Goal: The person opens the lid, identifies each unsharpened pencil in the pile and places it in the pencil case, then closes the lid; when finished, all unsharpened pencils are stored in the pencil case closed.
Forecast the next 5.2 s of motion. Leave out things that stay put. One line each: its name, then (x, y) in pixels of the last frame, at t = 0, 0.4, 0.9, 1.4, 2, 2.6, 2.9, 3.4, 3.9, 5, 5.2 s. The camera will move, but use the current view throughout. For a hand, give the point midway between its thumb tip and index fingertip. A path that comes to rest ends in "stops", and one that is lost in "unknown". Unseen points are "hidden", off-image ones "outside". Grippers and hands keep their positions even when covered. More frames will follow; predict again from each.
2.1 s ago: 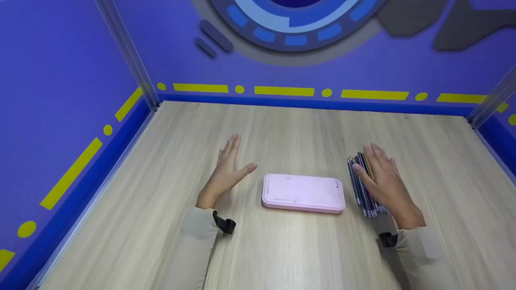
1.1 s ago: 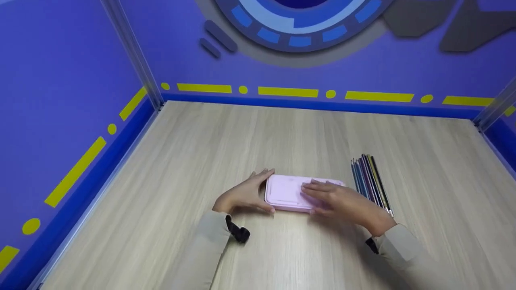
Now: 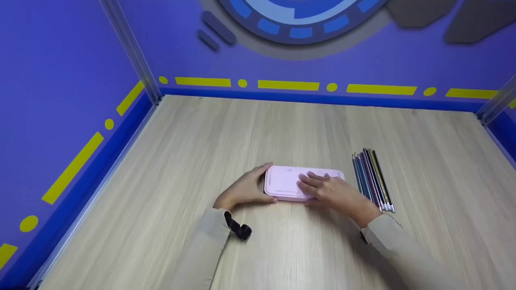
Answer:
pink pencil case: (304, 184) (305, 182) (305, 182) (304, 184) (305, 184) (306, 180) (307, 177) (306, 173) stops
right hand: (305, 197) (307, 191) (311, 188) (308, 192) (321, 183) (337, 165) (343, 156) (345, 147) (356, 137) (347, 141) (349, 142)

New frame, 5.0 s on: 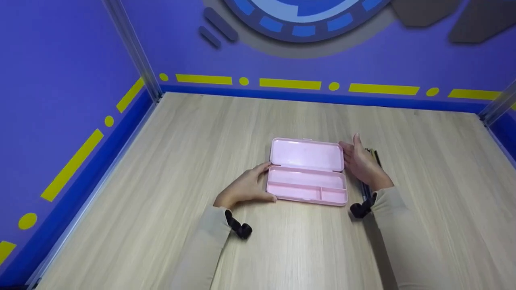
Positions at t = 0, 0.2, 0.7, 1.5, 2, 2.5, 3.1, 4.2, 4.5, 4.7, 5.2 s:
black unsharpened pencil: (385, 181) (385, 181) (385, 181) (385, 181) (385, 181) (386, 181) (390, 181) (386, 175) (381, 170) (377, 167) (361, 161)
right hand: (350, 141) (351, 141) (352, 138) (369, 152) (382, 164) (385, 178) (388, 181) (387, 177) (382, 173) (378, 170) (364, 166)

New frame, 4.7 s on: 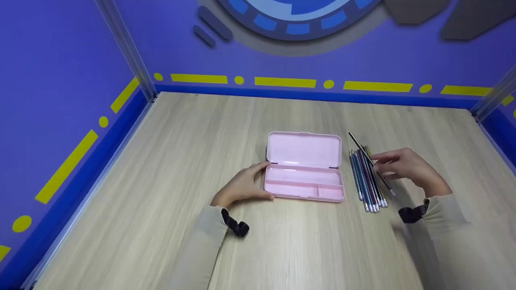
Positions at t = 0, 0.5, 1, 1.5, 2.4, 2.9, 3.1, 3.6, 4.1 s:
black unsharpened pencil: (372, 164) (356, 158) (338, 159) (318, 162) (305, 170) stops
right hand: (373, 167) (360, 163) (343, 163) (323, 166) (310, 173) stops

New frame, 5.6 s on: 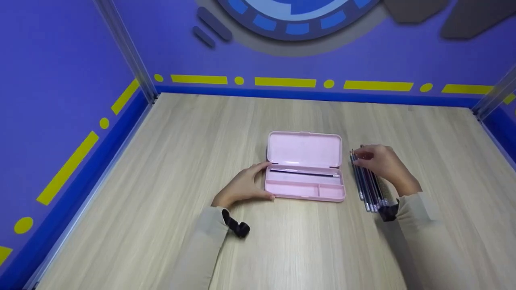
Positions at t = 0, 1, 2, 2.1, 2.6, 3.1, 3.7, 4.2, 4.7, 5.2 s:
yellow unsharpened pencil: hidden (378, 176) (381, 174) (382, 175) (383, 174) (379, 167) (365, 161) (347, 159) (328, 159) (314, 162)
right hand: (357, 161) (377, 173) (380, 174) (380, 175) (382, 175) (380, 167) (365, 163) (349, 162) (332, 163) (318, 165)

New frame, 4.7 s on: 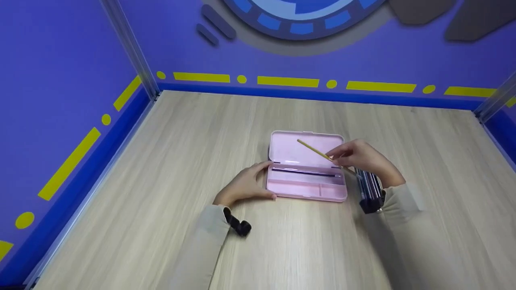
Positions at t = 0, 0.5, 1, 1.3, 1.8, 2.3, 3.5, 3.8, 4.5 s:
yellow unsharpened pencil: (330, 159) (315, 161) (309, 167) (306, 169) (306, 181) stops
right hand: (334, 163) (320, 165) (312, 171) (312, 174) (311, 175) (315, 175) (355, 163) (364, 163) (374, 171)

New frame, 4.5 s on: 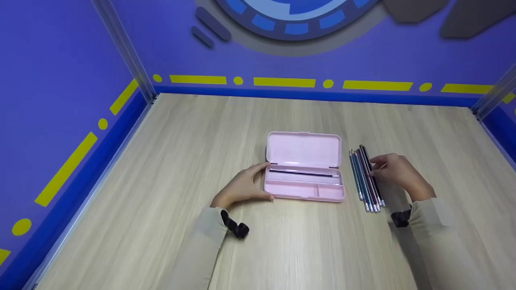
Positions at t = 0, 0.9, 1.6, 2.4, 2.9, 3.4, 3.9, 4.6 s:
black unsharpened pencil: (374, 176) (380, 175) (378, 173) (360, 158) (341, 157) (322, 159) (308, 167) (304, 175)
right hand: (372, 170) (379, 175) (376, 173) (361, 161) (344, 160) (324, 163) (311, 171) (308, 177)

